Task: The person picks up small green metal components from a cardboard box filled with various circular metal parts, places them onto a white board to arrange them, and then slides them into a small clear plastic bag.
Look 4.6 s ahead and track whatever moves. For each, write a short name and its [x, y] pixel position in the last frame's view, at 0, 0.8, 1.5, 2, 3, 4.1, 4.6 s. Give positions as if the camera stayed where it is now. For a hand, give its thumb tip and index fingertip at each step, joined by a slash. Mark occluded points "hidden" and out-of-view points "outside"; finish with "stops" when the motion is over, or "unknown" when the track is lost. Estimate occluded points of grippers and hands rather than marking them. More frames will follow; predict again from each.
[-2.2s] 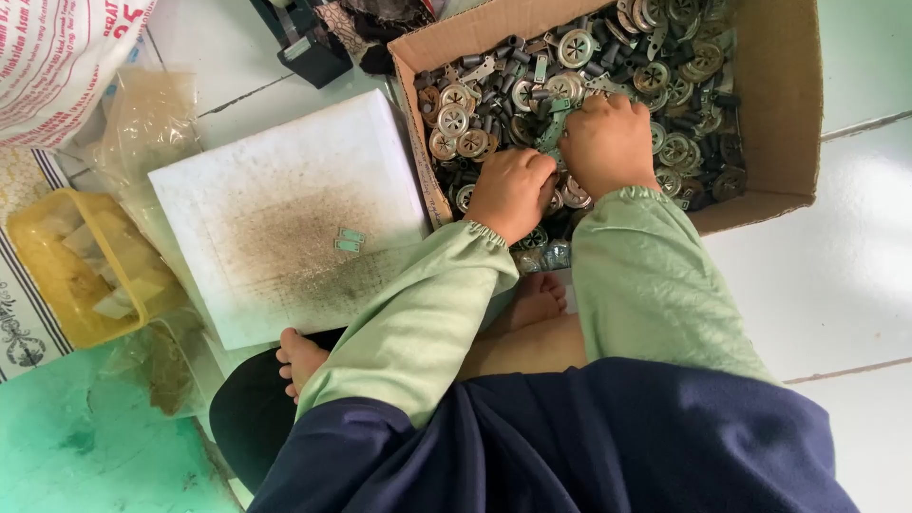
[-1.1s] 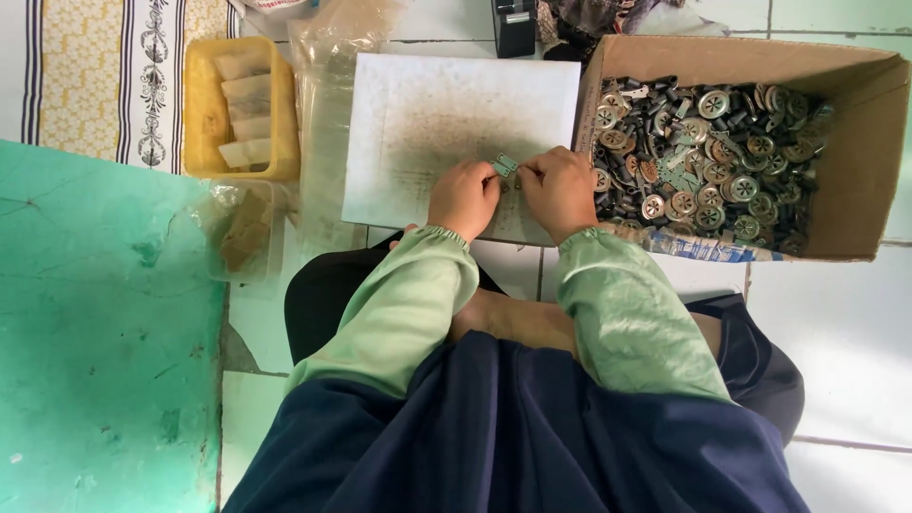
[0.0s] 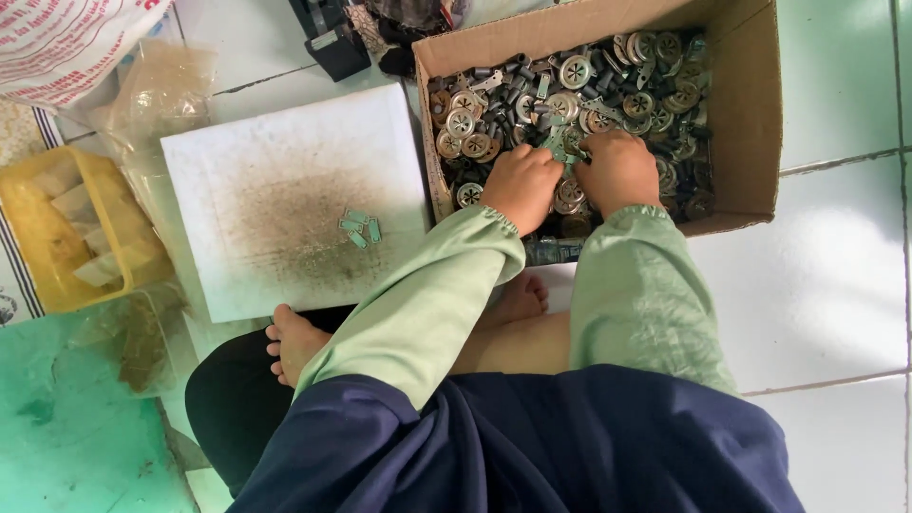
small green metal plate: hidden hidden [534, 161] [479, 219] [341, 245] [315, 262] hidden
small green metal plate: hidden hidden hidden [490, 223] [336, 251] [355, 258] hidden
left hand: [558, 176]/[549, 175] [548, 158]/[542, 155] [528, 160]/[531, 154] [480, 228]/[480, 213] [332, 246]/[336, 236] [302, 258]/[301, 250] [398, 291]/[401, 291]
right hand: [579, 165]/[586, 147] [569, 158]/[563, 151] [544, 175]/[542, 161] [492, 226]/[490, 227] [343, 246]/[338, 253] [365, 252]/[353, 250] [398, 374]/[412, 353]

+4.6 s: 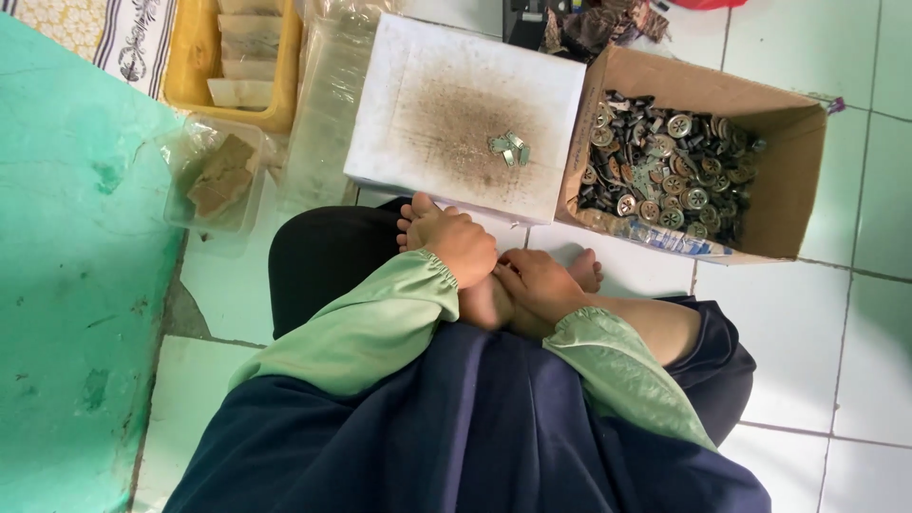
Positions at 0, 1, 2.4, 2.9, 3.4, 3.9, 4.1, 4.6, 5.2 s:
small green metal plate: hidden hidden hidden hidden [686, 151] [562, 140] [534, 144] [520, 146] hidden
left hand: [460, 234]/[458, 238] [558, 283]/[554, 280] [649, 163]/[649, 165] [655, 166]/[650, 162] [657, 160]/[658, 159] [493, 154]/[495, 148] [497, 149]/[500, 144] [510, 138]/[508, 133] [654, 189]/[647, 196]
right hand: [493, 266]/[498, 262] [537, 311]/[567, 315] [654, 196]/[653, 197] [706, 183]/[696, 186] [693, 153]/[692, 155] [568, 147]/[568, 137] [541, 148]/[540, 142] [531, 151]/[528, 144] [720, 198]/[716, 185]

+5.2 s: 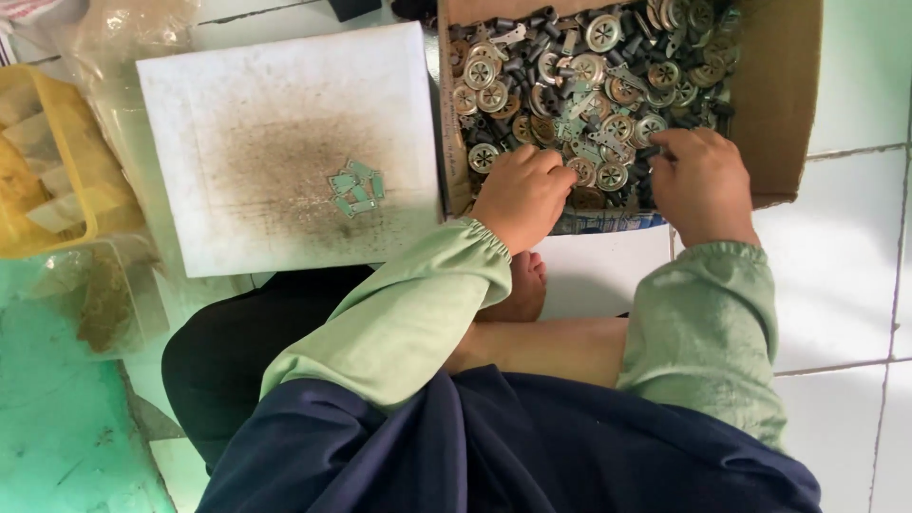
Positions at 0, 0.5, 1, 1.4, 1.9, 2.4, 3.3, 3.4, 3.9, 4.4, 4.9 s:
left hand: [561, 183]/[553, 196] [574, 187]/[557, 187] [573, 192]/[560, 187] [579, 202]/[581, 177] [576, 199]/[568, 180] [573, 200]/[565, 184] [571, 195]/[560, 171] [568, 190]/[556, 172] [559, 180]/[554, 170] [558, 184]/[556, 176] [549, 191]/[559, 174]
right hand: [660, 159]/[655, 137] [623, 162]/[626, 145] [610, 165]/[619, 139] [610, 150]/[600, 141] [616, 153]/[618, 141] [613, 147]/[613, 148] [614, 161]/[613, 157] [612, 160]/[611, 157] [623, 144]/[613, 125] [601, 164]/[608, 152] [597, 174]/[604, 161]

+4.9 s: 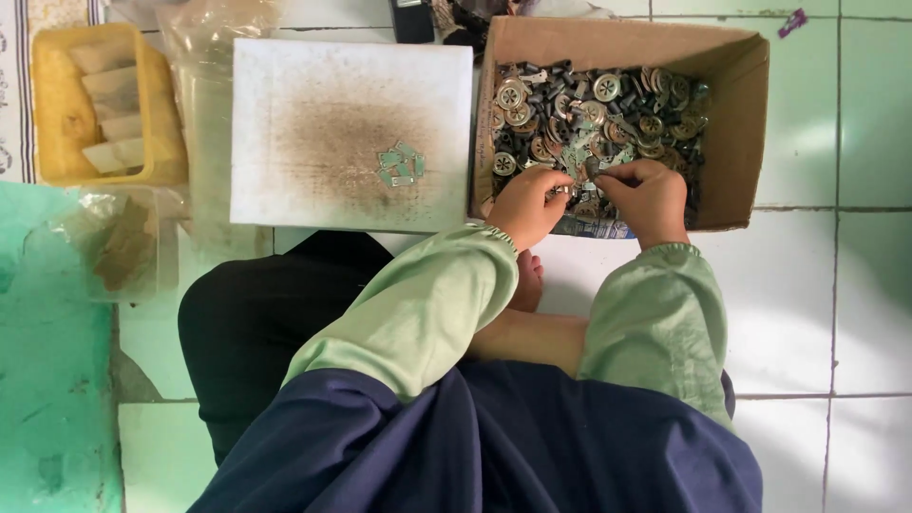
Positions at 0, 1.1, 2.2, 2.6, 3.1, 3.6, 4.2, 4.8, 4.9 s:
small green metal plate: [563, 190] [542, 192] [402, 188] [389, 175] [373, 179] [363, 178] stops
small green metal plate: [593, 168] [595, 183] [437, 195] [383, 178] [382, 183] stops
left hand: [562, 191]/[571, 180] [539, 198]/[537, 192] [387, 206]/[390, 204] [363, 184]/[361, 180] [367, 195]/[362, 175] [566, 197]/[570, 194] [563, 202]/[554, 197] [554, 174]/[559, 169] [547, 181]/[549, 174]
right hand: [603, 181]/[609, 172] [595, 181]/[596, 173] [449, 192]/[444, 184] [387, 187]/[386, 178] [553, 176]/[552, 162] [623, 169]/[621, 158] [600, 187]/[602, 181] [599, 172]/[593, 166] [599, 175]/[597, 166]

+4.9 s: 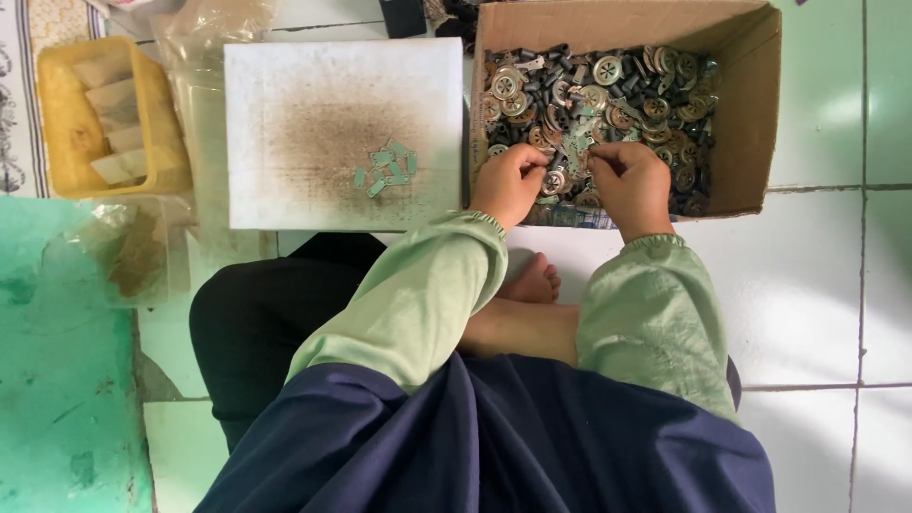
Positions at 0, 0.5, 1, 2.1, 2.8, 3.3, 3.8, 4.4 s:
small green metal plate: [550, 161] [361, 179] [370, 165] hidden hidden hidden hidden hidden
small green metal plate: [586, 154] [446, 193] [376, 165] hidden hidden hidden hidden hidden
small green metal plate: hidden hidden hidden hidden hidden [584, 148] [559, 163] [558, 177]
left hand: [544, 171]/[546, 163] [358, 188]/[352, 183] [360, 166]/[364, 164] [574, 200]/[570, 201] [572, 185]/[565, 187] [576, 160]/[575, 146] [548, 166]/[551, 156] [548, 182]/[554, 176]
right hand: [597, 162]/[594, 153] [452, 196]/[453, 187] [381, 167]/[377, 159] [615, 163]/[609, 158] [603, 177]/[616, 186] [605, 152]/[599, 154] [619, 137]/[611, 128] [650, 131]/[639, 116]

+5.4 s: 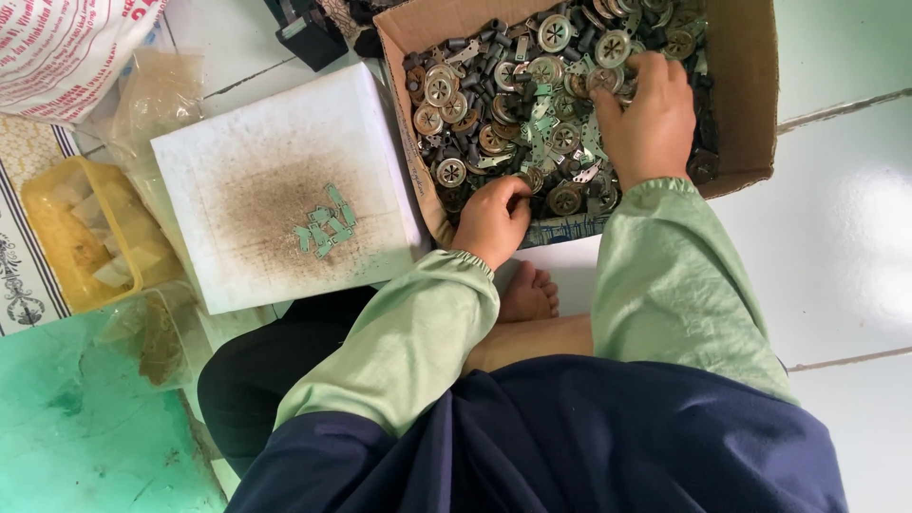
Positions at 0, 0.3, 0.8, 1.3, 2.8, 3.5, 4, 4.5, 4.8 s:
left hand: [522, 197]/[527, 189] [522, 204]/[529, 198] [523, 198]/[527, 192] [459, 233]/[454, 229] [377, 271]/[385, 266] [534, 244]/[517, 192] [531, 248]/[515, 201] stops
right hand: [601, 98]/[633, 67] [557, 129]/[552, 114] [561, 143]/[562, 141] [494, 190]/[491, 183] [596, 155]/[596, 134] [554, 163]/[551, 157] [540, 171]/[542, 158] [554, 148]/[553, 139] [542, 165]/[531, 159]

